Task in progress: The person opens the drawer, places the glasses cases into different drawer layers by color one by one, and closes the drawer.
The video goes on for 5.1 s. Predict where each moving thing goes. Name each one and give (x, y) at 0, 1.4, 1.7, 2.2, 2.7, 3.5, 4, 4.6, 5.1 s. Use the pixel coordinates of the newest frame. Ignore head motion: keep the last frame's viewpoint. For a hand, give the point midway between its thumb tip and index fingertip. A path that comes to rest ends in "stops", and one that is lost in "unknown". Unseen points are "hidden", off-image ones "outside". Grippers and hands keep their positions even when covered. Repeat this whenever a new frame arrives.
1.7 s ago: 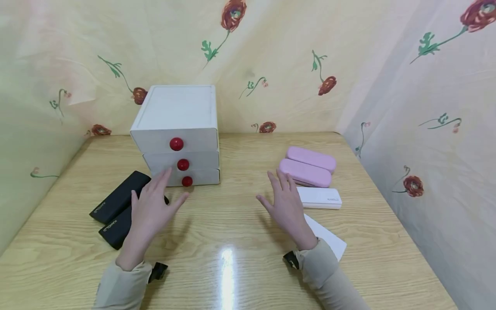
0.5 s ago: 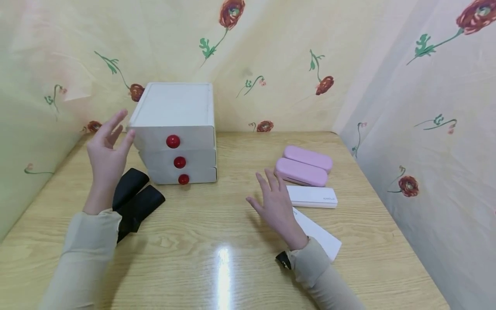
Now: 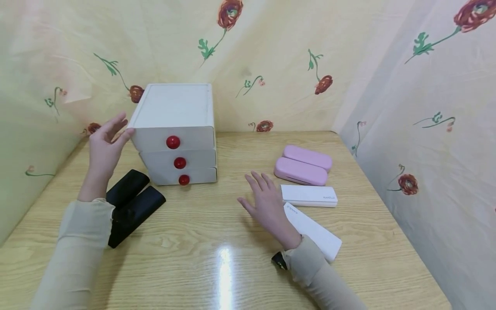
white three-drawer cabinet: (176, 130) (179, 130) (187, 130) (200, 134) (212, 136) (228, 134) (227, 129) stops
left hand: (137, 120) (146, 121) (155, 123) (168, 126) (182, 128) (200, 128) stops
right hand: (250, 187) (226, 179) (226, 179) (227, 180) (229, 179) (236, 173) (238, 167) (239, 158) (239, 156)

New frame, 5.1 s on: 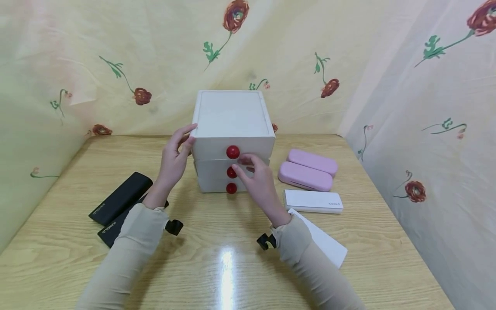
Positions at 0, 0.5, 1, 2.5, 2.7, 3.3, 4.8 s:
white drawer with red knob: (233, 149) (233, 149) (233, 148) (233, 154) (233, 154) (233, 157) (233, 164)
right hand: (243, 161) (238, 159) (237, 157) (239, 168) (239, 171) (239, 175) (244, 196)

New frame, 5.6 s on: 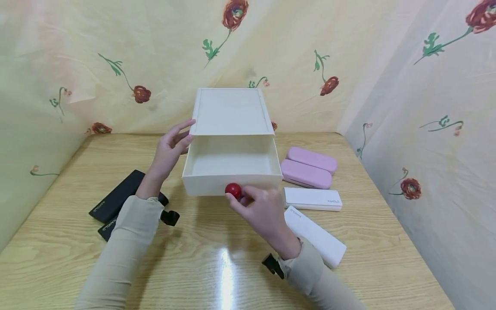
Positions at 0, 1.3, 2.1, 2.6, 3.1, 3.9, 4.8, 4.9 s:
right hand: (244, 202) (239, 206) (237, 213) (235, 214) (235, 215) (241, 214) (267, 212) (271, 212)

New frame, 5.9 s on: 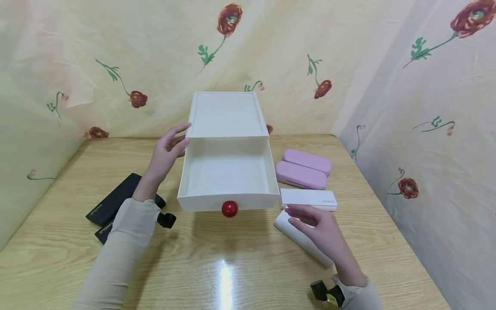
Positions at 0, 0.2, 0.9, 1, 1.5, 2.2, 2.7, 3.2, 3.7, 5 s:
white glasses case: (304, 239) (304, 239) (304, 239) (304, 239) (304, 239) (306, 240) (306, 239) (311, 226) (313, 210) (291, 166)
right hand: (295, 213) (298, 217) (306, 228) (307, 229) (309, 234) (309, 235) (311, 232) (318, 220) (328, 203) (305, 160)

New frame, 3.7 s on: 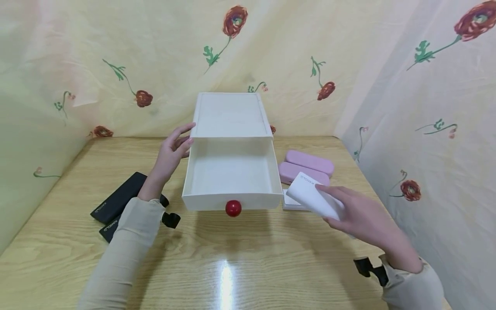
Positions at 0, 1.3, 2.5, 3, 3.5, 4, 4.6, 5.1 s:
white glasses case: (322, 201) (300, 160) (243, 154) (231, 158) (230, 166) (231, 170) (230, 163) (229, 156)
right hand: (331, 203) (309, 159) (253, 155) (243, 160) (239, 168) (240, 170) (241, 164) (240, 158)

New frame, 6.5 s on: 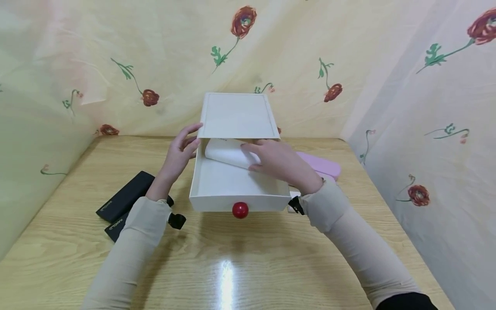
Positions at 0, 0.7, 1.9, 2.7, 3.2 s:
right hand: (253, 159) (272, 163) (306, 176) (317, 192) (321, 201)

